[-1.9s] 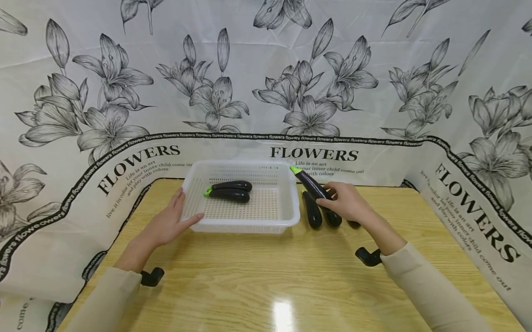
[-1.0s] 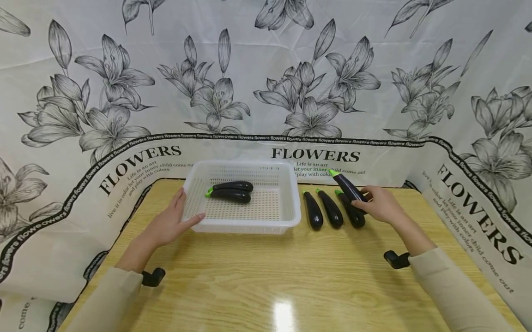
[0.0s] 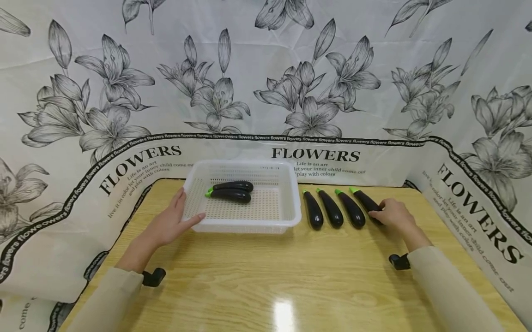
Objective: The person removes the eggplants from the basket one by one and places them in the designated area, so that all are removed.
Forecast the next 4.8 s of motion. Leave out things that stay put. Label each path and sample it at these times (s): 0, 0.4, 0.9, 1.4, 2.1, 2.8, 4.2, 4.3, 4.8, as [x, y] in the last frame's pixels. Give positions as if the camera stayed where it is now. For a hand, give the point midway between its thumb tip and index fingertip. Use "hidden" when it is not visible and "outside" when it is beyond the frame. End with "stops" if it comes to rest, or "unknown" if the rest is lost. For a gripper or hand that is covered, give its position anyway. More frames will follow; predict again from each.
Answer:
right hand: [383, 210] [384, 211] [384, 208] [385, 208] [374, 201] [335, 194] [260, 204] [254, 204] [241, 203]

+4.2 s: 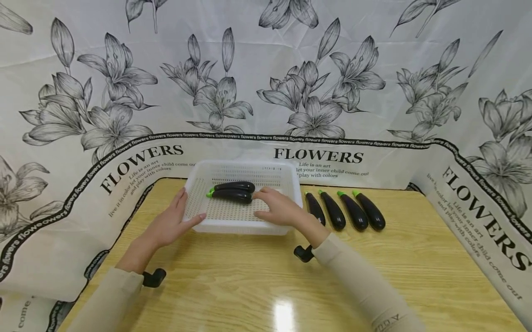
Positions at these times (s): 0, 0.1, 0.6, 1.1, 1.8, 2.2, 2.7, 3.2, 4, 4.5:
dark purple eggplant: [231, 196] [231, 196] [231, 196] [228, 196] [231, 204] [232, 202] [243, 191] [262, 182] [302, 184] [330, 190]
right hand: [261, 205] [256, 205] [242, 203] [243, 202] [250, 210] [249, 209] [258, 200] [278, 194] [318, 197] [346, 200]

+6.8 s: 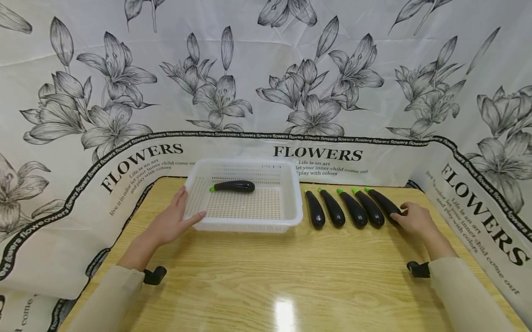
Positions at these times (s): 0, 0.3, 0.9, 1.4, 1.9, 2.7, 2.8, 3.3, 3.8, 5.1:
dark purple eggplant: [234, 186] [234, 186] [234, 186] [234, 186] [234, 186] [234, 186] [232, 185] [233, 186] [237, 177] [276, 184]
right hand: [405, 210] [401, 204] [348, 191] [307, 187] [272, 178] [249, 185] [249, 186] [254, 188] [258, 181] [298, 190]

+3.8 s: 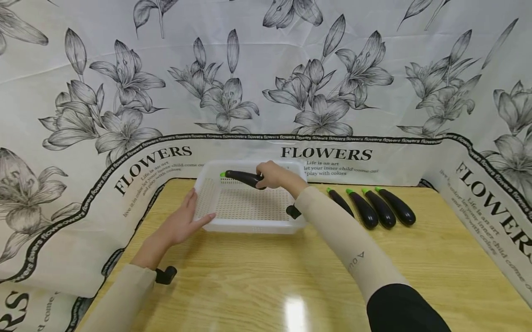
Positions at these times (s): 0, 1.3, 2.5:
dark purple eggplant: [244, 178] [283, 185] [351, 185]
right hand: [265, 182] [306, 191] [370, 195]

